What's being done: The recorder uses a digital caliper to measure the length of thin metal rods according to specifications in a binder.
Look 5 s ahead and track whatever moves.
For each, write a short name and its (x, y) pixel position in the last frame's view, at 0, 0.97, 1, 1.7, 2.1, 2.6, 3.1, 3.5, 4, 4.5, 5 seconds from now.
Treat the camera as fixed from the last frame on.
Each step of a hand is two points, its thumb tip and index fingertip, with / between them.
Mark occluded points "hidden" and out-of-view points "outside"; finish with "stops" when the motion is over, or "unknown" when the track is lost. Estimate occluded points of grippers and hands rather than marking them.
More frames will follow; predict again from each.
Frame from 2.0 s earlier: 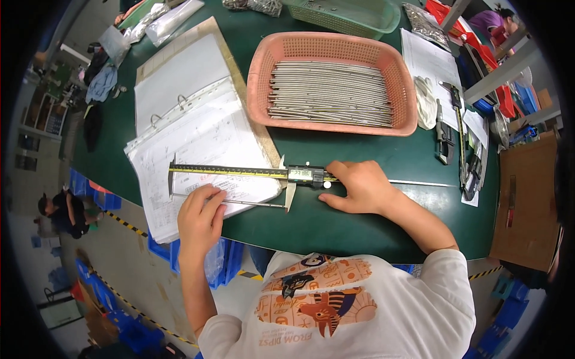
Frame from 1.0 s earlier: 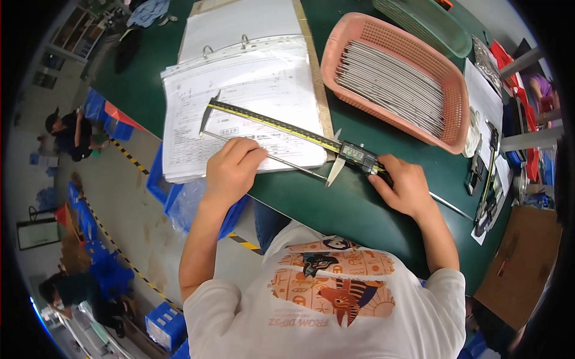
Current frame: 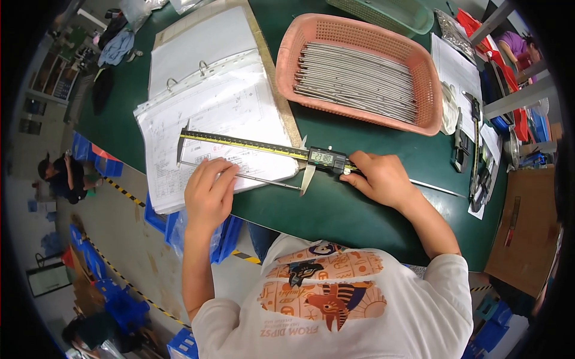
large digital caliper: (315, 157) (328, 154) (329, 154) (335, 152) (327, 154) (328, 158) (325, 160) (320, 160) (315, 158) (308, 160) (297, 151)
thin metal rod: (240, 176) (242, 171) (242, 172) (244, 172) (240, 174) (241, 174) (240, 174) (237, 175) (223, 179) (235, 181) (298, 92)
left hand: (231, 179)/(234, 170) (269, 188)/(270, 176) (272, 187)/(272, 175) (274, 185)/(275, 176) (267, 186)/(268, 178) (267, 184)/(270, 178) (268, 185)/(270, 179) (245, 204)/(241, 191) (199, 197)/(206, 165) (233, 183)/(238, 175) (310, 97)/(324, 88)
right hand: (345, 179)/(358, 166) (352, 180)/(359, 162) (352, 179)/(360, 162) (360, 176)/(365, 159) (355, 179)/(362, 162) (355, 182)/(363, 165) (349, 184)/(363, 170) (349, 184)/(364, 169) (347, 193)/(365, 168) (339, 181)/(354, 165) (323, 170)/(341, 157)

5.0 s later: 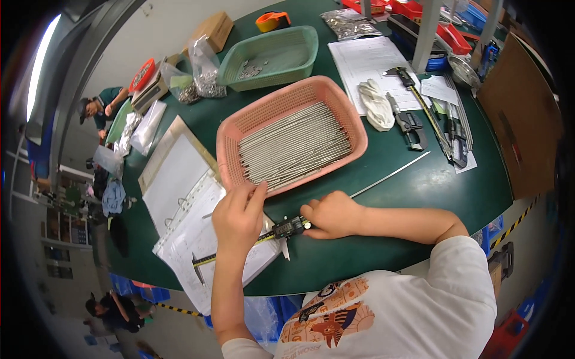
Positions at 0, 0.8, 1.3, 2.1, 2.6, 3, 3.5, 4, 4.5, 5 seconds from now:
large digital caliper: (279, 231) hidden hidden hidden (285, 221) (278, 230) (279, 234) (300, 212) stops
thin metal rod: hidden hidden hidden hidden hidden hidden (238, 219) (255, 270) (250, 265) (250, 266)
left hand: (255, 196)/(259, 185) (279, 119)/(280, 114) (272, 119)/(270, 118) (271, 126)/(267, 126) (275, 129)/(269, 126) (273, 126)/(270, 123) (231, 224)/(230, 218) (262, 275)/(256, 270) (260, 270)/(254, 266) (260, 270)/(254, 266)
right hand: (307, 233)/(315, 215) (289, 231)/(292, 217) (290, 222)/(295, 210) (290, 224)/(295, 212) (297, 226)/(296, 208) (300, 231)/(299, 212) (307, 238)/(308, 222) (325, 219)/(322, 203) stops

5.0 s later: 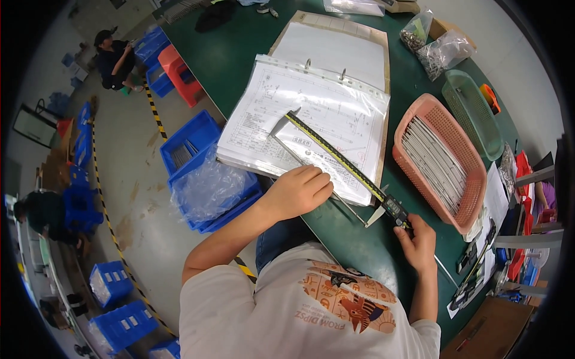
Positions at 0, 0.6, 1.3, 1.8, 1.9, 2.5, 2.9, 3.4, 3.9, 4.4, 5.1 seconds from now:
large digital caliper: (388, 203) (386, 205) (382, 207) (378, 205) (378, 205) (377, 203) (384, 210) (378, 205) (380, 210) (382, 210) (376, 207)
left hand: (320, 193)/(325, 186) (316, 188)/(325, 180) (312, 187)/(323, 180) (317, 196)/(331, 179) (317, 194)/(332, 177) (316, 191)/(331, 175) (326, 198)/(338, 183) (318, 193)/(330, 176) (322, 196)/(334, 180) (323, 196)/(335, 178) (316, 195)/(327, 183)
right hand: (396, 230)/(407, 220) (397, 233)/(407, 221) (394, 233)/(405, 225) (388, 235)/(402, 229) (388, 237)/(402, 229) (386, 235)/(399, 226) (393, 239)/(404, 228) (388, 236)/(400, 226) stops

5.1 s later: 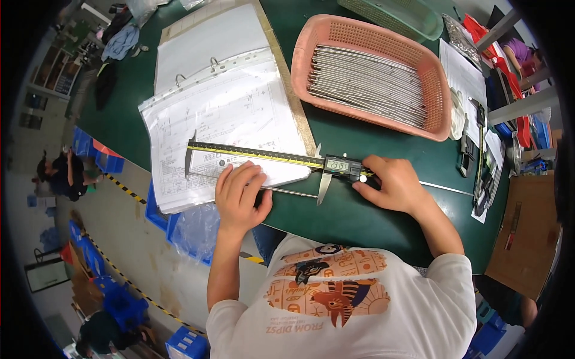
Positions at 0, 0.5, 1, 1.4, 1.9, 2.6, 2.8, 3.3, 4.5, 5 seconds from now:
large digital caliper: (331, 164) (322, 161) (311, 164) (311, 162) (311, 163) (310, 162) (316, 167) (341, 150) (343, 153) (340, 155)
thin metal rod: (253, 186) (326, 140) (361, 66) hidden hidden hidden hidden hidden hidden hidden
thin metal rod: hidden hidden hidden hidden hidden hidden hidden (273, 175) (257, 180) (255, 181)
pile of thin metal rods: (367, 84) (367, 84) (367, 84) (357, 90) (371, 97) (371, 92) stops
left hand: (262, 190)/(262, 176) (310, 139)/(319, 132) (383, 88)/(374, 84) (364, 64)/(354, 55) (352, 97)/(354, 83) (356, 69)/(355, 64) (369, 81)/(370, 76) (270, 181)/(270, 172) (258, 187)/(257, 175) (250, 188)/(251, 176)
right hand: (359, 186)/(371, 172) (350, 183)/(358, 168) (340, 182)/(348, 170) (336, 183)/(345, 167) (337, 184)/(345, 168) (337, 183)/(345, 167) (343, 189)/(351, 173) (367, 170)/(377, 157) (369, 173)/(375, 157) (365, 176)/(372, 159)

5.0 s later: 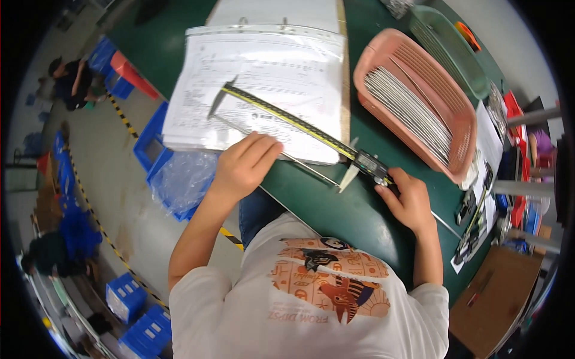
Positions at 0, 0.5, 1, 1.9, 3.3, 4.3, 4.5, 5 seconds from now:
large digital caliper: (361, 160) (357, 162) (350, 162) (341, 161) (339, 160) (362, 158) stops
thin metal rod: (277, 151) (276, 152) (275, 154) (282, 162) hidden hidden hidden hidden
left hand: (269, 157)/(276, 145) (268, 153)/(276, 146) (277, 165)/(288, 148) (285, 159)/(294, 157) (420, 109)/(432, 109) (289, 164)/(305, 149) (284, 162)/(296, 149) (278, 159)/(289, 150)
right hand: (377, 188)/(388, 175) (371, 190)/(387, 182) (366, 195)/(382, 180) (362, 188)/(373, 180) (355, 189)/(368, 180) (378, 186)/(390, 175) stops

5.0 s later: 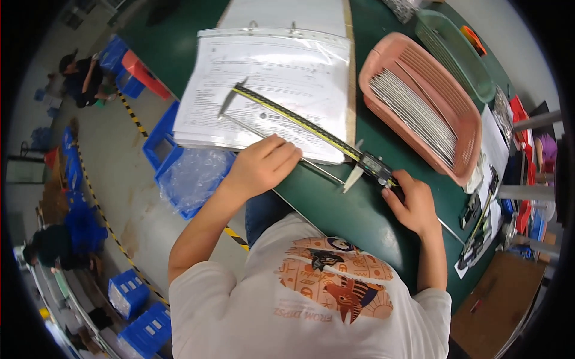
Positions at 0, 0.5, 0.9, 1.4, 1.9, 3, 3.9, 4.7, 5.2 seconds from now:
large digital caliper: (366, 162) (365, 162) (361, 163) (356, 164) (355, 160) (357, 192) (333, 169) (299, 192) (274, 178)
thin metal rod: (284, 149) (284, 152) (283, 152) (280, 153) (280, 151) (185, 143) (250, 174) (209, 152) (199, 168)
left hand: (285, 160)/(296, 151) (285, 160)/(295, 153) (283, 159)/(294, 152) (287, 161)/(298, 146) (286, 160)/(295, 147) (194, 147)/(194, 147) (272, 191)/(244, 174) (211, 148)/(227, 162) (185, 175)/(225, 178)
right hand: (385, 193)/(394, 179) (383, 192)/(394, 181) (377, 192)/(394, 186) (373, 198)/(389, 182) (374, 194)/(389, 183) (377, 218)/(389, 200) (357, 194)/(367, 174) (331, 205)/(330, 173) (314, 175)/(285, 155)

